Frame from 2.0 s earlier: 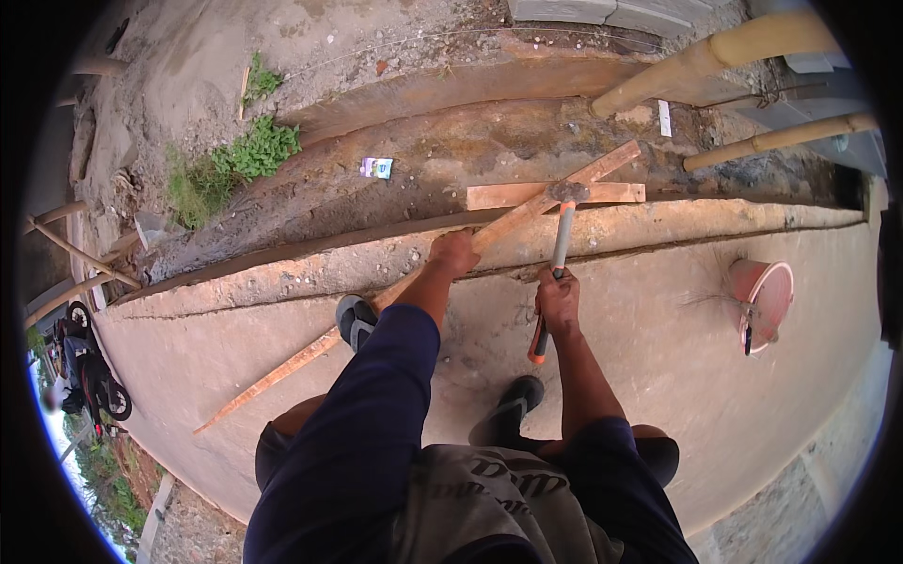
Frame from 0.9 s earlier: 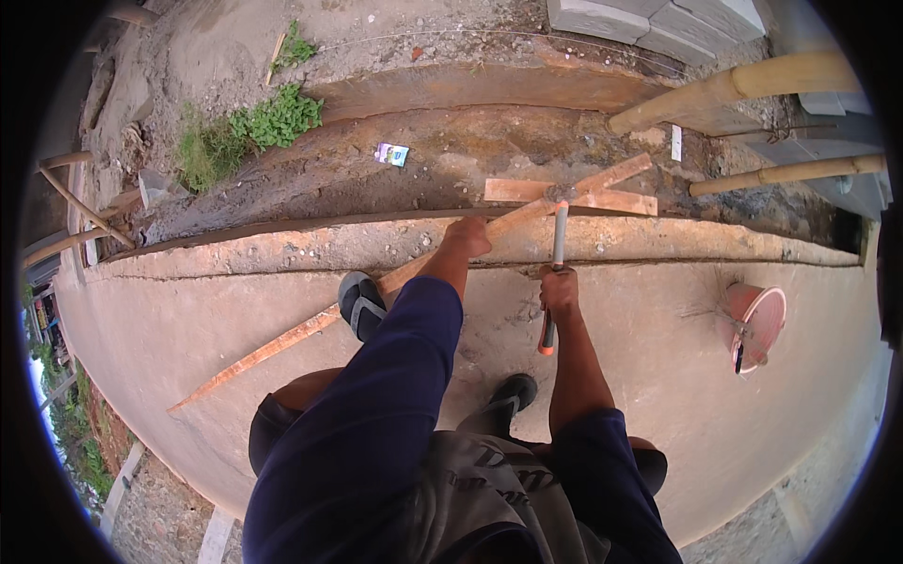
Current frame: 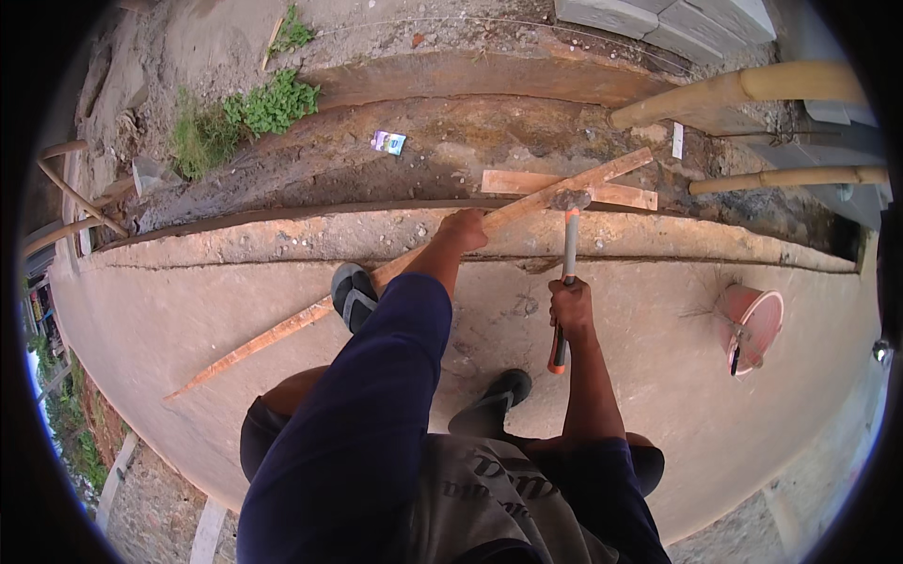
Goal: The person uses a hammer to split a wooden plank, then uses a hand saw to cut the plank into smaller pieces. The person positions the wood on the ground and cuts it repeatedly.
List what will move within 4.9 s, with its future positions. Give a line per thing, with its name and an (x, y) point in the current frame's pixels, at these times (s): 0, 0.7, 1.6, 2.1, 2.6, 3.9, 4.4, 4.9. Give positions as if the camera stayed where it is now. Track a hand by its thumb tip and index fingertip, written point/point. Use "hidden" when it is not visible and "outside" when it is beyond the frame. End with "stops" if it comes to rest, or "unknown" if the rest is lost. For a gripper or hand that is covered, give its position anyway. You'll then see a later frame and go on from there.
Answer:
hammer with grey and orange handle: (570, 262) (618, 250) (680, 250) (644, 207) (705, 230) (633, 328) stops
long wooden plank: (402, 262) (412, 257) (415, 257) (412, 258) (412, 257) (407, 257) (410, 224) (434, 261)
short wooden plank: (570, 188) (570, 188) (570, 188) (570, 188) (570, 188) (570, 188) (601, 168) (631, 222)
left hand: (480, 234)/(478, 217) (482, 237)/(480, 220) (478, 240)/(475, 223) (475, 237)/(472, 220) (477, 238)/(473, 219) (462, 243)/(456, 219) (434, 238)/(420, 209) (452, 277)/(449, 247)
right hand: (558, 266)/(562, 273) (585, 256)/(583, 269) (636, 240)/(633, 247) (618, 237)/(627, 247) (651, 225)/(648, 238) (633, 359)/(643, 357) (637, 346)/(640, 348) (632, 355)/(633, 359)

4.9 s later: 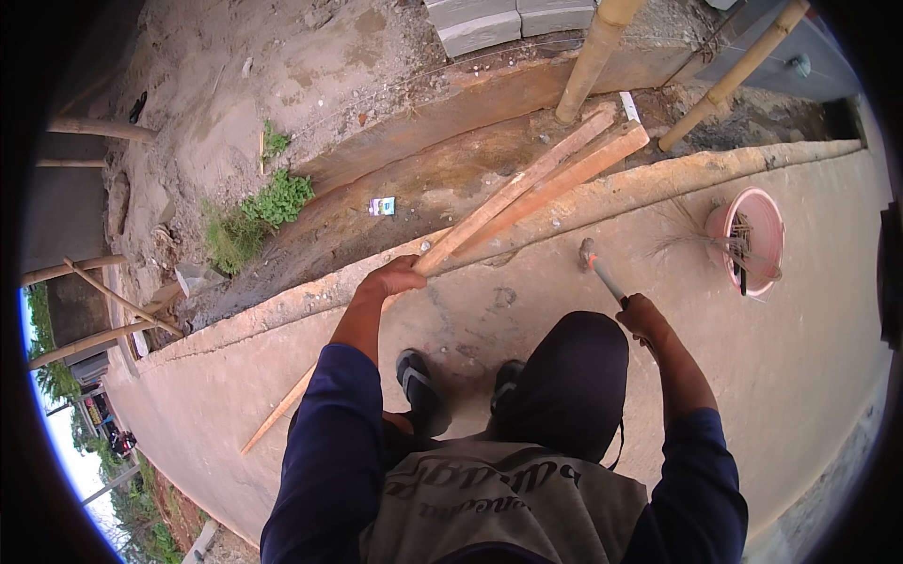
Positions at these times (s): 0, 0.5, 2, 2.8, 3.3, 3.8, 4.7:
hammer with grey and orange handle: (610, 285) (606, 300) (607, 321) (609, 321) (606, 313) (597, 291) (609, 342)
long wooden plank: (409, 278) (421, 294) (423, 287) (430, 318) (428, 323) stops
short wooden plank: (553, 189) (578, 212) (575, 207) (561, 229) stops
left hand: (423, 285)/(423, 266) (449, 290)/(438, 271) (455, 287)/(454, 262) (479, 299)/(473, 277) (477, 295)/(471, 286) stops
right hand: (623, 315)/(628, 319) (607, 329)/(616, 328) (607, 350)/(617, 347) (610, 355)/(619, 354) (605, 345)/(613, 346) (588, 318)/(596, 329) (598, 372)/(603, 378)

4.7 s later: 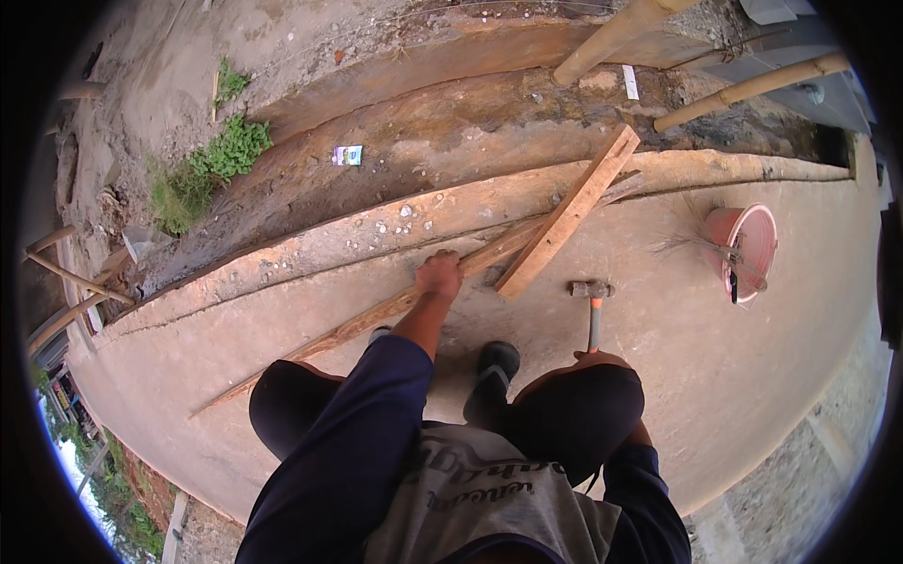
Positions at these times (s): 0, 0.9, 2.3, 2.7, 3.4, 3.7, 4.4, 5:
hammer with grey and orange handle: (594, 324) (611, 199) (601, 255) (639, 272) (673, 192) (617, 242) (602, 209) (652, 237)
long wooden plank: (404, 300) (385, 288) (387, 313) stops
short wooden plank: (570, 213) (570, 213) (570, 213) (570, 213) (570, 213) (570, 213) (576, 222) (611, 209)
left hand: (463, 273)/(454, 263) (442, 241)/(427, 242) (459, 454)/(455, 434) (474, 441)/(465, 419) (470, 447)/(458, 424) (468, 434)/(455, 412) (526, 324)/(492, 299) (522, 307)/(501, 301)
right hand: (582, 355)/(586, 360) (606, 219)/(612, 225) (601, 277)/(603, 286) (616, 284)/(615, 291) (642, 216)/(646, 231) (595, 263)/(602, 269) (601, 234)/(604, 243) (653, 262)/(652, 272)

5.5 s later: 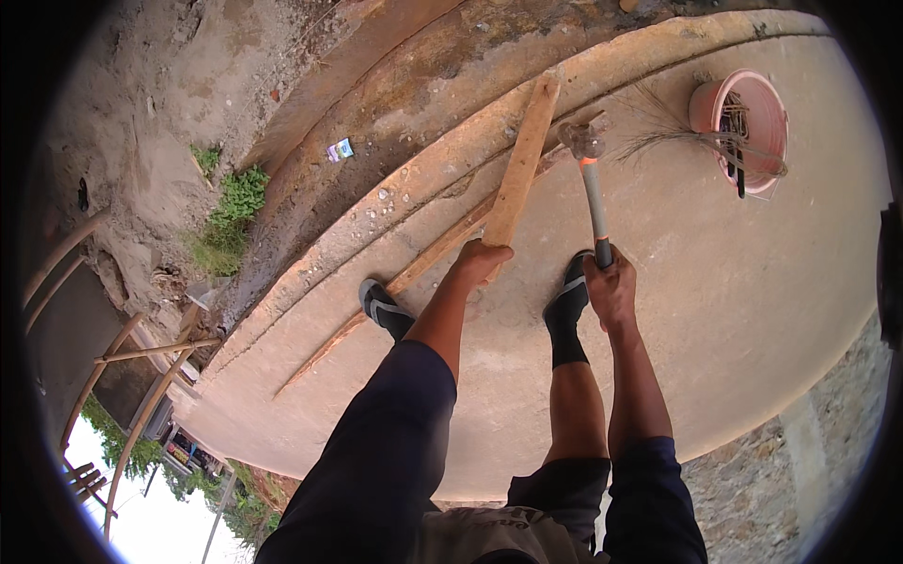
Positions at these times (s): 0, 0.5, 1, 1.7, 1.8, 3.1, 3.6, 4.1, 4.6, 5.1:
hammer with grey and orange handle: (595, 209) (618, 215) (624, 393) (692, 255) (692, 248) (680, 228) stops
short wooden plank: (521, 169) (485, 175) (354, 291) (780, 120) (779, 118) (769, 128) stops
hand saw with wooden handle: hidden hidden hidden hidden hidden hidden hidden hidden outside (344, 561)
left hand: (512, 252)/(499, 251) (453, 269)/(447, 262) (370, 369)/(364, 351) (721, 133)/(715, 90) (720, 131)/(716, 89) (337, 478)/(339, 475) (478, 507)/(482, 501) outside outside outside
right hand: (591, 256)/(594, 265) (596, 258)/(596, 265) (608, 419)/(609, 423) (692, 281)/(697, 280) (693, 273)/(698, 271) unknown

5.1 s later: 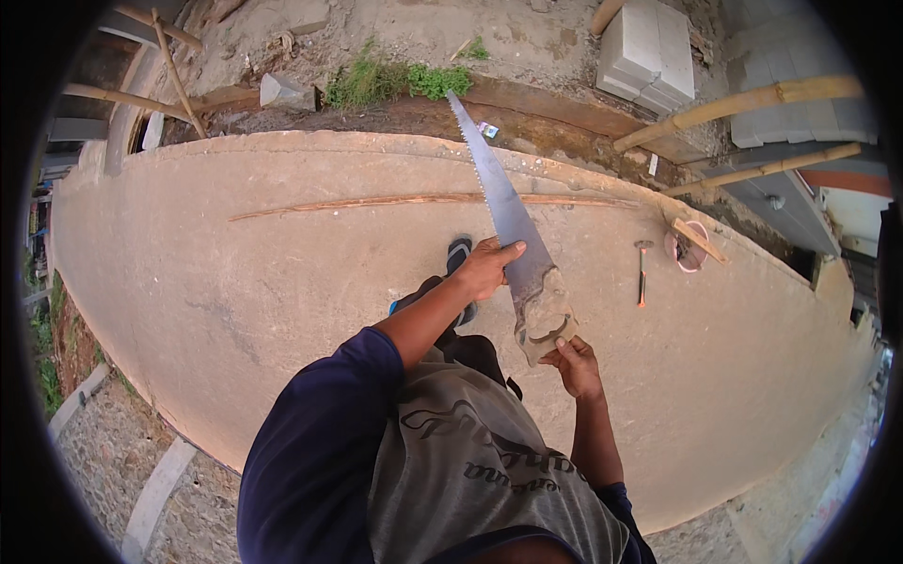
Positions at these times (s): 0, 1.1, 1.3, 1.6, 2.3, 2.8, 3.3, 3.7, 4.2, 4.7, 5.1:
long wooden plank: (437, 199) (421, 211) (424, 216) (411, 210) (318, 168) (328, 119) (327, 110) (293, 97) (291, 109) (284, 110) (262, 108)
hand saw with wooden handle: (516, 240) (449, 231) (451, 233) (443, 229) (371, 196) (351, 153) (355, 146) (359, 137) (370, 136) (360, 131) (343, 130)
left hand: (523, 247)/(530, 247) (396, 211)/(394, 200) (392, 214)/(391, 206) (387, 209)/(384, 202) (281, 171)/(283, 155) (294, 120)/(300, 106) (297, 112)/(310, 95) (309, 105)/(319, 90) (346, 111)/(341, 105) (352, 99)/(344, 108) (348, 103)/(345, 106)
right hand: (557, 341)/(555, 328) (453, 262)/(456, 269) (451, 263)/(454, 267) (443, 262)/(448, 269) (381, 261)/(396, 240) (339, 203)/(361, 194) (344, 191)/(364, 185) (351, 183)/(365, 181) (362, 180)/(371, 182) (358, 178)/(370, 176) (340, 183)/(354, 177)

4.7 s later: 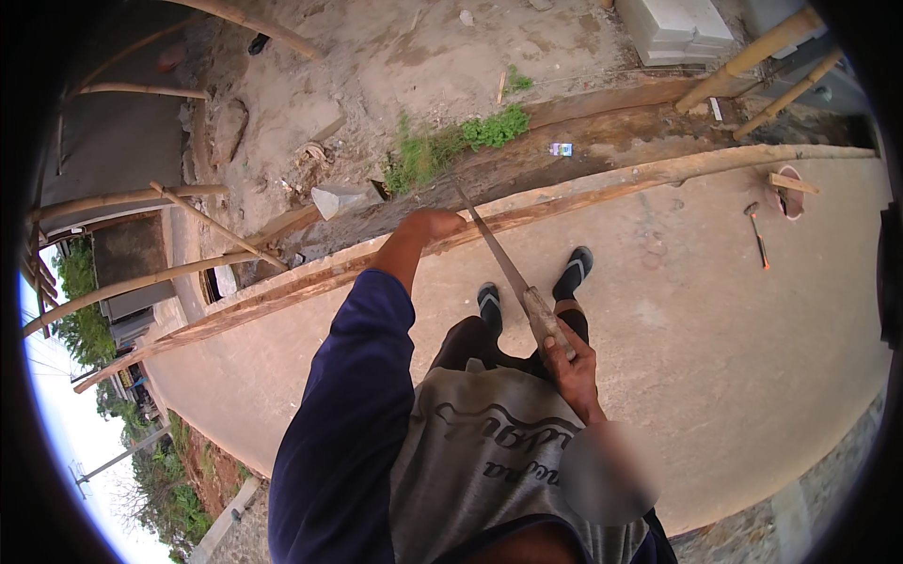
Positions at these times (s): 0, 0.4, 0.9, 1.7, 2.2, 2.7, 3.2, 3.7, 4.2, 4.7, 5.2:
long wooden plank: (388, 255) (357, 263) (377, 272) (375, 273) (385, 283) (380, 284) (377, 281) (392, 293) (391, 297) (392, 287) (398, 285)
hand saw with wooden handle: (516, 279) (497, 284) (501, 286) (485, 279) (490, 285) (468, 256) (482, 292) (470, 261) (462, 260) (490, 297) (497, 294)
left hand: (466, 224)/(456, 230) (463, 229)/(455, 227) (471, 231)/(459, 237) (442, 263)/(435, 255) (445, 270)/(439, 263) (444, 272)/(439, 267) (434, 266)/(433, 260) (448, 271)/(448, 264) (445, 276)/(446, 269) (444, 269)/(446, 262) (450, 266)/(452, 260)
right hand: (548, 338)/(550, 321) (532, 349)/(534, 328) (533, 339)/(534, 323) (512, 328)/(514, 312) (512, 320)/(514, 306) (492, 291)/(495, 280) (508, 333)/(511, 319) (493, 293)/(495, 285) (487, 296)/(491, 290) (511, 329)/(514, 320) (519, 326)/(520, 315)

